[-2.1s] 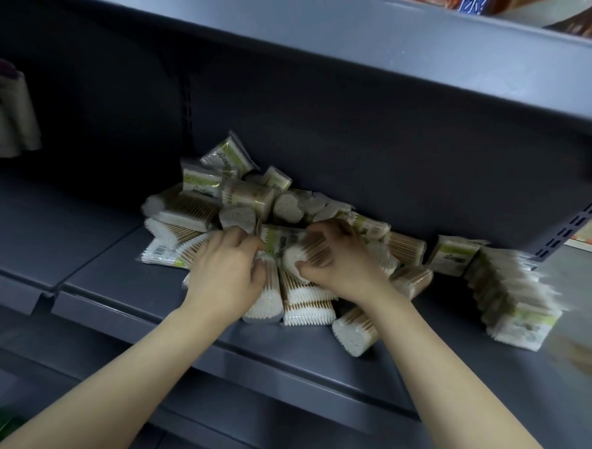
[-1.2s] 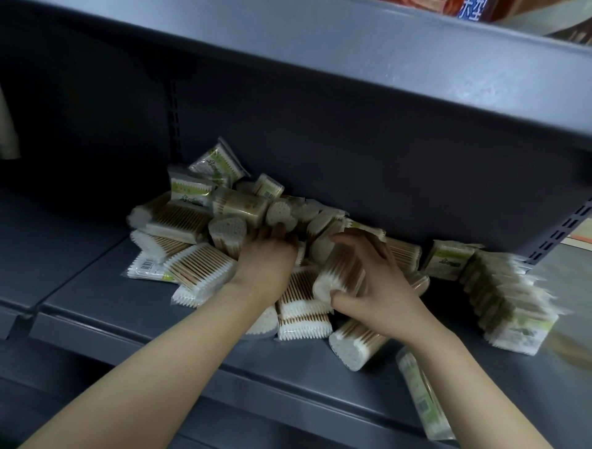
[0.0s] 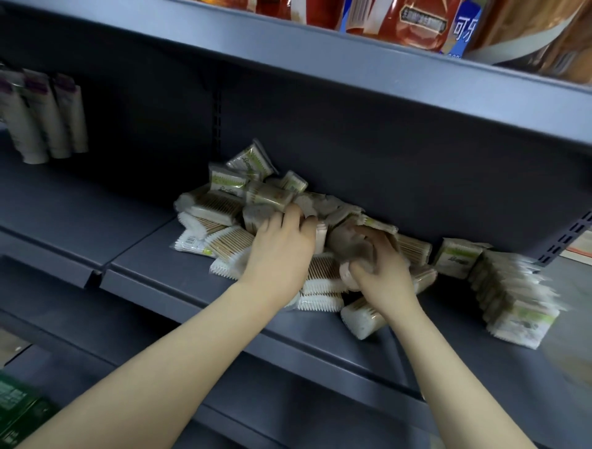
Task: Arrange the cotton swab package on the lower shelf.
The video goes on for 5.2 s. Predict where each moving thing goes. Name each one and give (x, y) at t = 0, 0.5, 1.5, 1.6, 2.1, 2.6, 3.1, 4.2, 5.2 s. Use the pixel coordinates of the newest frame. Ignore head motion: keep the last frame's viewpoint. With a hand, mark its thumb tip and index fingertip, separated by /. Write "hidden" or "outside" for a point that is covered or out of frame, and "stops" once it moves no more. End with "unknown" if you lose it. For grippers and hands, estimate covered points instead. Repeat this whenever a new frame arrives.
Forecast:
flat cotton swab packet with green label: (315, 237) (363, 269) (444, 308) (455, 310) (477, 320) (469, 294) (476, 281) (473, 308) (476, 314)
left hand: (284, 266)/(299, 236) (323, 283)/(345, 246) (423, 275)/(435, 246) (430, 277)/(443, 246) (463, 305)/(461, 262) (445, 277)/(439, 267) (451, 301)/(449, 248) (453, 287)/(446, 285) (469, 298)/(473, 280)
right hand: (353, 261)/(352, 226) (398, 289)/(387, 268) (460, 313)/(462, 299) (475, 310)/(477, 296) (490, 296)/(484, 278) (469, 324)/(489, 286) (501, 301)/(515, 280) (516, 289)/(506, 274) (538, 298)/(518, 281)

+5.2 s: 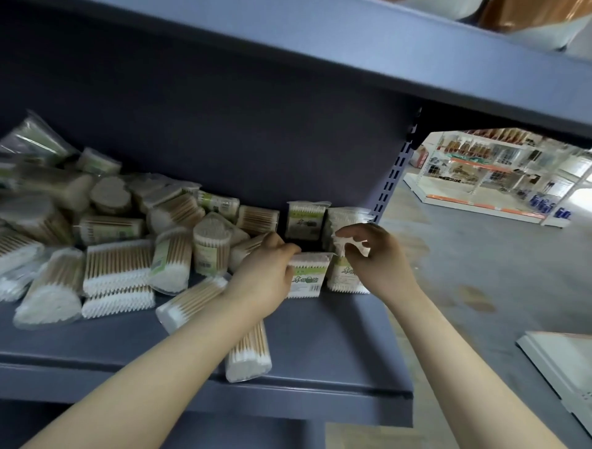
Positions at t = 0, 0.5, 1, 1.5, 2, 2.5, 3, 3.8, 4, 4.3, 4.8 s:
flat cotton swab packet with green label: (306, 274) (310, 261) (309, 239) (311, 228) (314, 228) (311, 227) (302, 222) stops
clear cotton swab tub with green label: (248, 350) (248, 350) (265, 323) (272, 311) stops
left hand: (292, 260)/(300, 240) (280, 262)/(292, 239) (276, 253)/(289, 234) (287, 237)/(297, 222) (291, 226)/(303, 207) (299, 226)/(299, 202) (255, 268)/(255, 259) (138, 295)/(145, 286) (132, 297)/(136, 288) (112, 281)/(123, 271) (110, 282)/(110, 282)
right hand: (350, 245)/(333, 233) (355, 226)/(347, 211) (340, 225)/(337, 222) (338, 230)/(334, 225) (336, 233)/(335, 225) (343, 225)/(334, 208) (320, 249)/(304, 240) (255, 267)/(239, 253) (253, 261)/(237, 247) (204, 251)/(197, 225) (168, 249)/(168, 220)

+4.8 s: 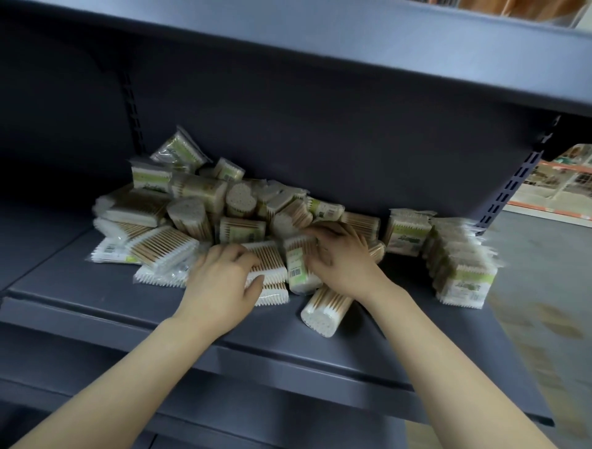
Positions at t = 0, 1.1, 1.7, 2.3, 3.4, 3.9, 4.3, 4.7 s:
flat cotton swab packet with green label: (265, 262) (253, 265) (276, 232) (366, 267) (421, 269) (418, 266) (427, 269) (439, 265)
left hand: (259, 279)/(249, 277) (206, 265)/(211, 264) (226, 257)/(233, 244) (322, 262)/(319, 257) (399, 259)/(390, 253) (398, 255)/(392, 246) (411, 260)/(404, 234) (431, 254)/(432, 227)
right hand: (302, 252)/(297, 226) (254, 284)/(238, 235) (280, 265)/(258, 200) (362, 301)/(382, 234) (448, 285)/(457, 244) (451, 280)/(444, 236) (456, 277)/(446, 236) (487, 272)/(473, 234)

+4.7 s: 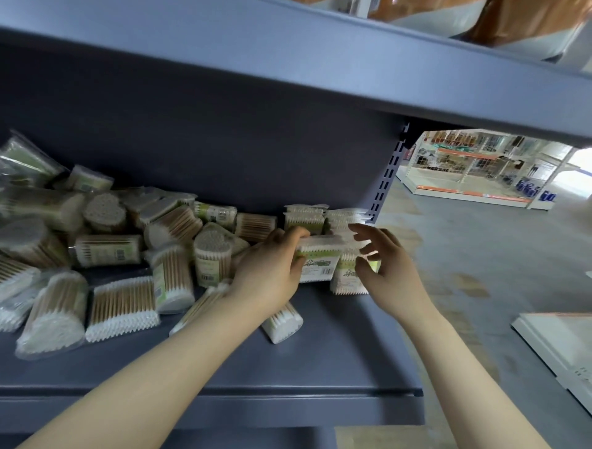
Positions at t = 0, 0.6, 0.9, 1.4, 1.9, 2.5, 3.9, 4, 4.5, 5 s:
flat cotton swab packet with green label: (317, 258) (312, 257) (313, 254) (311, 240) (312, 238) (302, 232) stops
heart-shaped cotton swab tub: (53, 314) (53, 314) (53, 314) (53, 314) (53, 314) (53, 314) (65, 316) (65, 319) (48, 295) (44, 292)
clear cotton swab tub with green label: (281, 321) (281, 321) (281, 321) (285, 298) (280, 292) stops
left hand: (307, 248)/(308, 222) (304, 245)/(301, 227) (295, 241)/(308, 221) (286, 257)/(292, 240) (296, 233)/(302, 208) (228, 240)/(232, 235) (67, 311)/(77, 302) (70, 324)/(76, 316) (28, 332)/(47, 324) (19, 339)/(40, 317)
right hand: (359, 259)/(343, 224) (358, 227)/(346, 211) (337, 231)/(332, 220) (335, 233)/(330, 216) (336, 232)/(330, 218) (313, 243)/(298, 225) (139, 276)/(128, 250) (127, 282)/(116, 252) (100, 321)/(95, 272) (107, 332)/(103, 272)

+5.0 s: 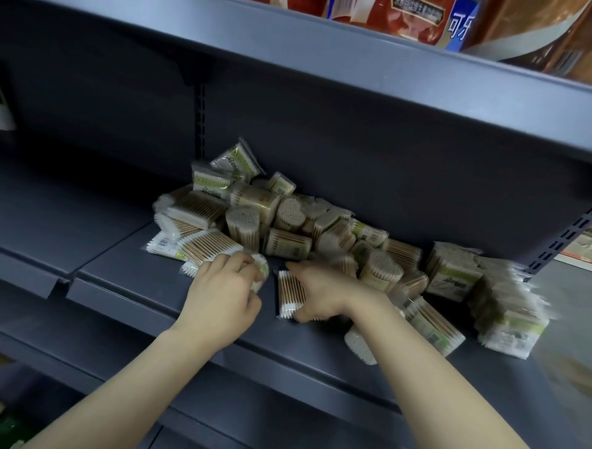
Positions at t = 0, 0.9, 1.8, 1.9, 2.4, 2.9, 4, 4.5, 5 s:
flat cotton swab packet with green label: (293, 294) (376, 285) (494, 329) (498, 331) (493, 325) (488, 326) (504, 309) (490, 285) (478, 298)
heart-shaped cotton swab tub: (257, 269) (230, 281) stops
left hand: (245, 302)/(253, 289) (320, 298)/(324, 293) (447, 297)/(442, 300) (454, 299)/(446, 305) (466, 298)/(449, 302) (465, 296)/(447, 297) (491, 287)/(483, 265) (469, 275)/(467, 246) (458, 282)/(469, 263)
right hand: (293, 316)/(287, 263) (373, 321)/(369, 245) (496, 368)/(523, 302) (499, 370)/(529, 303) (494, 360)/(514, 295) (502, 348)/(505, 328) (546, 330)/(527, 294) (534, 303)/(516, 282) (517, 296)/(496, 273)

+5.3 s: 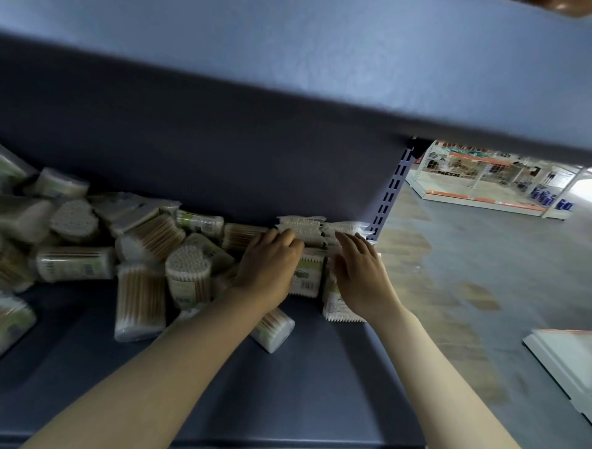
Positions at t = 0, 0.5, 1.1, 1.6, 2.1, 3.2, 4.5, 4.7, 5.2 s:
flat cotton swab packet with green label: (306, 272) (309, 263) (308, 265) (282, 268) stops
flat cotton swab packet with green label: (200, 224) (200, 224) (200, 224) (200, 224) (200, 224) (200, 224) (213, 203) (231, 206) (275, 247)
left hand: (289, 256)/(307, 235) (275, 280)/(292, 254) (297, 276)/(290, 242) (207, 235)/(210, 223) (142, 256)/(137, 250) (102, 255)/(122, 244) (154, 237)/(164, 223) (165, 230)/(172, 212) (232, 249)/(233, 224)
right hand: (336, 252)/(337, 234) (336, 259)/(333, 260) (337, 254)/(335, 232) (309, 270)/(294, 237) (247, 291)/(233, 268) (217, 214)/(214, 205) (229, 202)/(230, 187) (250, 208)/(247, 194) (302, 256)/(297, 240)

